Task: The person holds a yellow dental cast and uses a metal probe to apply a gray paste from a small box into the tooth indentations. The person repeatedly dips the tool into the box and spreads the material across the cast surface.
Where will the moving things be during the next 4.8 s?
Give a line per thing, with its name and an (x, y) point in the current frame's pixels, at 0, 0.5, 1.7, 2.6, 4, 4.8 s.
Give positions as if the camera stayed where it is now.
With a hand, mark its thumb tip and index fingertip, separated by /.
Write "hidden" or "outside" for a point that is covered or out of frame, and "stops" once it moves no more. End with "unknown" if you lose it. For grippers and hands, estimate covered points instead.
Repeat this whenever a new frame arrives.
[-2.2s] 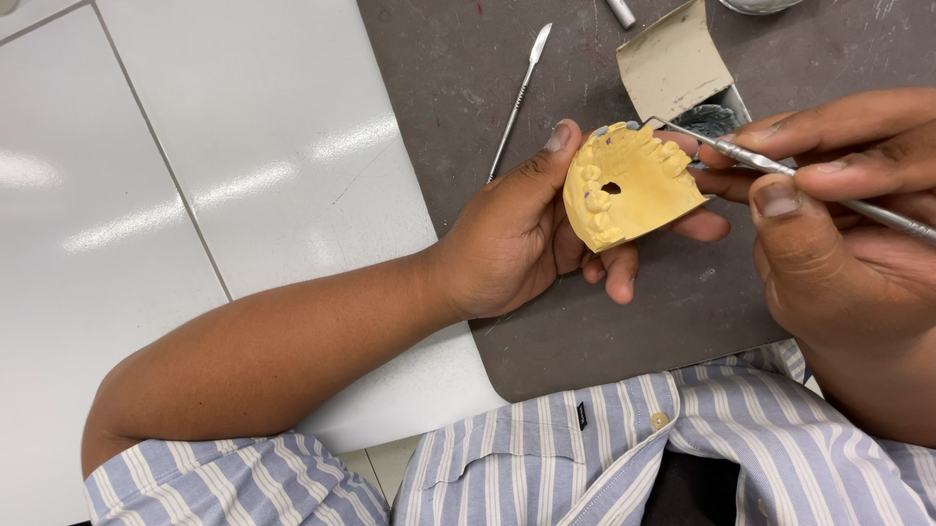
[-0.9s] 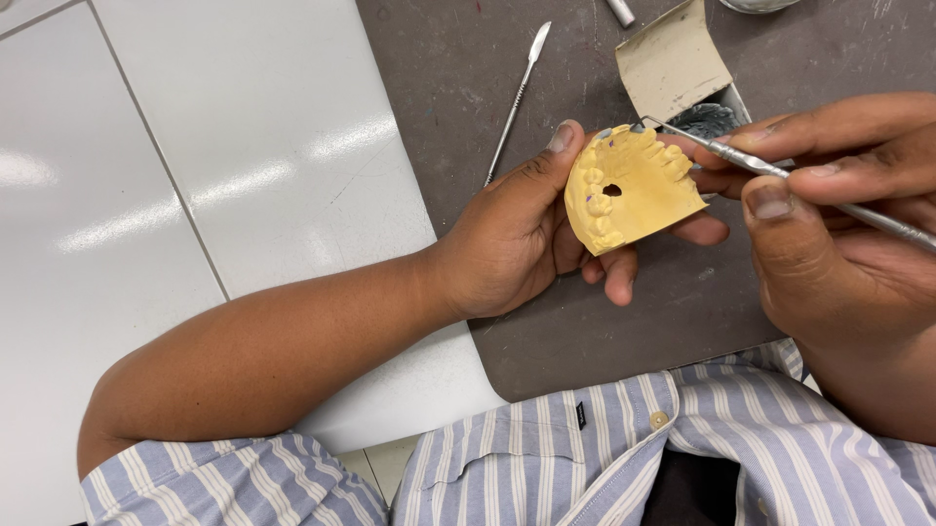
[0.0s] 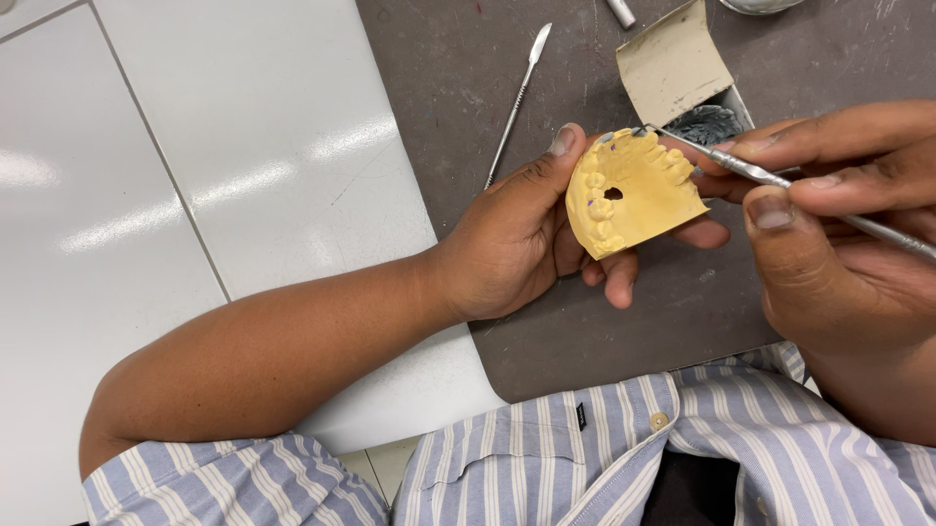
yellow dental cast: (632, 190) (631, 191) (634, 194) (644, 249) (657, 338) (616, 165)
metal probe with curved tip: (831, 207) (835, 203) (841, 204) (912, 137) (854, 192) (872, 131)
left hand: (570, 124)/(682, 172) (572, 124)/(683, 165) (573, 125)/(686, 167) (586, 165)/(692, 221) (593, 248)/(690, 296) (635, 233)/(578, 131)
right hand: (773, 194)/(811, 169) (784, 189)/(811, 169) (793, 185)/(813, 175) (900, 182)/(875, 177) (878, 232)/(845, 193) (859, 161)/(878, 145)

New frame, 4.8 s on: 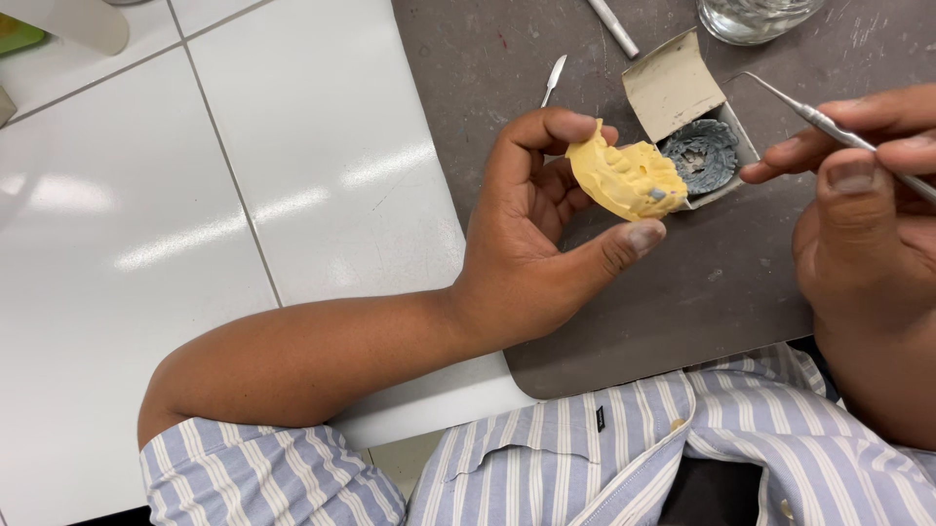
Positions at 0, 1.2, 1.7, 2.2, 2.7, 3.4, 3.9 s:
yellow dental cast: (626, 175) (602, 149) (604, 147) (606, 148) (610, 146) (624, 151) (631, 161)
metal probe with curved tip: (866, 148) (865, 145) (858, 152) (865, 170) hidden hidden hidden
left hand: (645, 237)/(590, 146) (603, 192)/(573, 101) (607, 190)/(576, 104) (607, 192)/(578, 106) (615, 187)/(587, 94) (629, 196)/(606, 82) (640, 211)/(614, 102)
right hand: (856, 175)/(873, 160) (746, 139)/(786, 145) (738, 144)/(776, 149) (736, 150)/(771, 157) (933, 67)/outside outside outside

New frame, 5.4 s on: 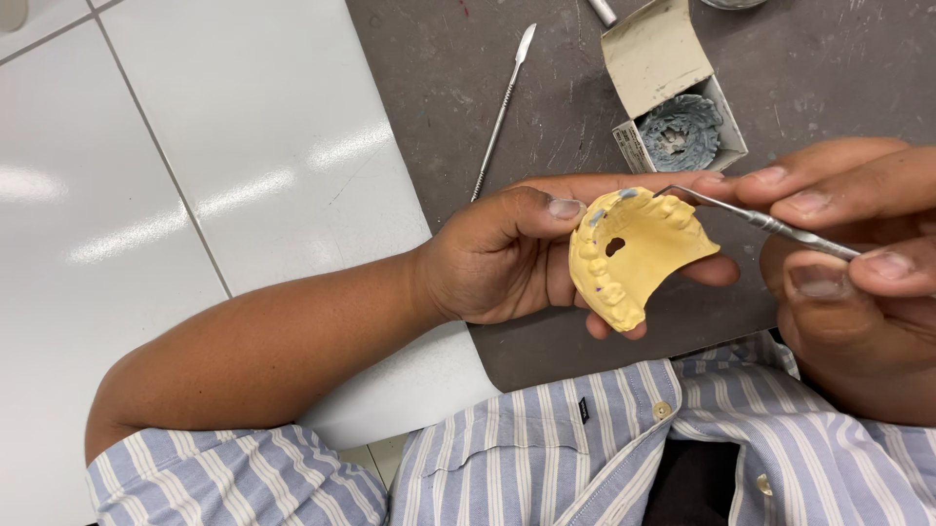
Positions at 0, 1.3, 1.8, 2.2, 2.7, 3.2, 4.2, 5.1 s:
yellow dental cast: (636, 251) (637, 266) (638, 267) (639, 268) (650, 232) (610, 166) (616, 175) (616, 177)
metal probe with curved tip: (834, 248) (812, 263) (812, 263) (817, 265) (894, 211) (830, 235) (816, 244) (818, 245)
left hand: (580, 206)/(691, 192) (581, 226)/(688, 206) (581, 228)/(686, 205) (584, 228)/(691, 209) (619, 275)/(644, 146) (626, 234)/(557, 130) (628, 242)/(561, 144) (628, 243)/(561, 142)
right hand: (794, 267)/(838, 264) (768, 275)/(797, 271) (763, 271)/(791, 273) (770, 273)/(798, 276) (888, 234)/(890, 213) (819, 254)/(866, 255) (787, 252)/(828, 250) (795, 264)/(837, 266)

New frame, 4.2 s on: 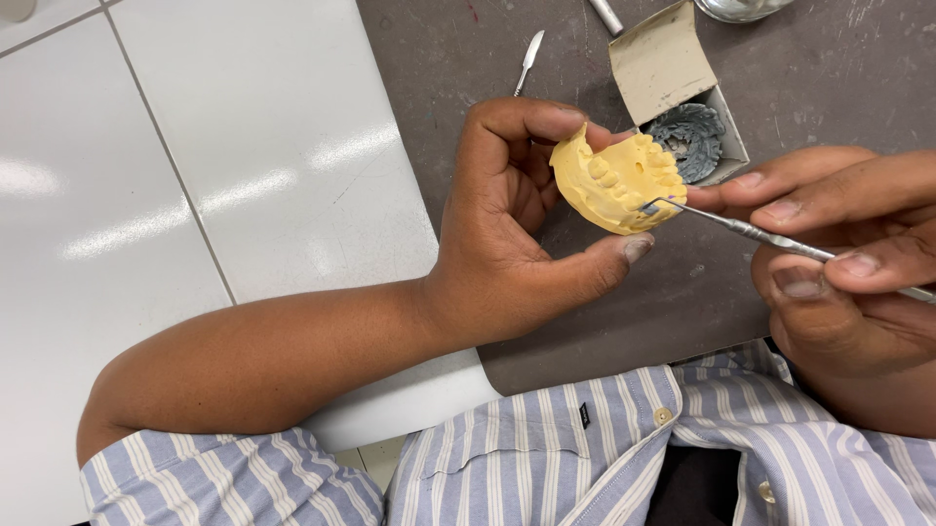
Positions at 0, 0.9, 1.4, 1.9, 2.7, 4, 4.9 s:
yellow dental cast: (619, 181) (619, 183) (621, 183) (620, 188) (624, 191) (624, 259) (611, 263)
metal probe with curved tip: (815, 253) (817, 253) (820, 254) (820, 254) (820, 256) (882, 204) (871, 138)
left hand: (629, 247)/(566, 148) (630, 249)/(565, 147) (632, 250)/(572, 149) (631, 254)/(571, 149) (631, 256)/(576, 151) (582, 237)/(673, 178) (574, 231)/(690, 235)
right hand: (785, 261)/(827, 259) (793, 272)/(836, 274) (799, 268)/(845, 277) (798, 273)/(842, 281) (798, 275)/(842, 278) (890, 240)/(862, 212) (910, 181)/(846, 144)

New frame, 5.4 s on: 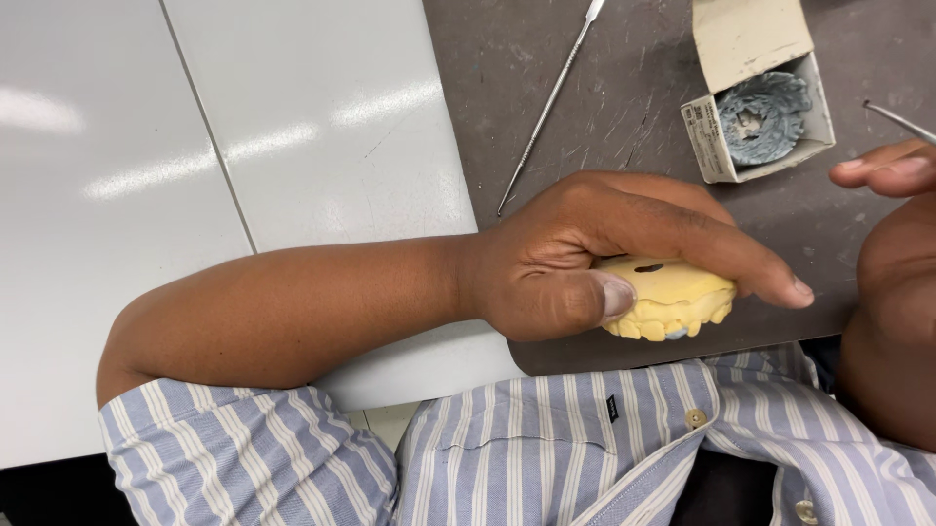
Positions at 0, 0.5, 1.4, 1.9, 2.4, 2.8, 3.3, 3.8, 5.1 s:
yellow dental cast: (668, 298) (684, 286) (692, 196) (659, 159) (622, 132) (567, 54) outside outside (661, 214)
metal probe with curved tip: (916, 130) (918, 152) (924, 205) (886, 222) outside (882, 180) (844, 152) stops
metal wax knife with flat blade: (553, 96) (553, 96) (553, 96) (553, 96) (553, 96) (553, 96) (553, 96) (525, 188) (840, 344)
left hand: (618, 275)/(743, 294) (620, 275)/(752, 264) (662, 260)/(683, 131) (660, 223)/(629, 109) (626, 179)/(604, 74) (551, 90)/outside outside outside (677, 266)/(693, 207)

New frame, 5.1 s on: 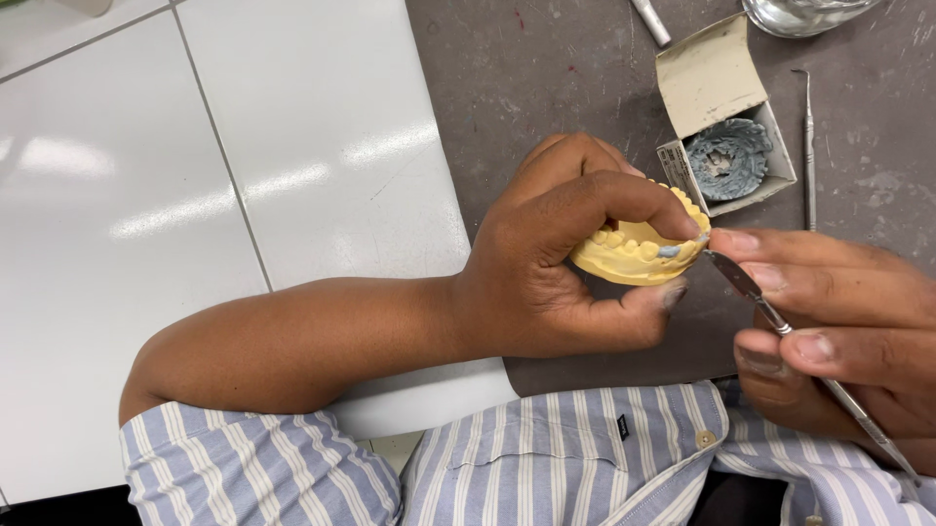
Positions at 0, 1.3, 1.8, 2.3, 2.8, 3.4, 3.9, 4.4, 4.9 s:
metal wax knife with flat blade: (812, 362) (770, 365) (771, 367) (771, 373) (767, 374) (761, 372) (773, 367) (767, 377) (779, 376)
right hand: (737, 327)/(764, 292) (700, 365)/(755, 344) (698, 362)/(753, 344) (697, 357)/(748, 340) (695, 351)/(743, 337) (689, 351)/(734, 335) (692, 363)/(759, 349) (707, 364)/(748, 340) (758, 352)/(736, 321)

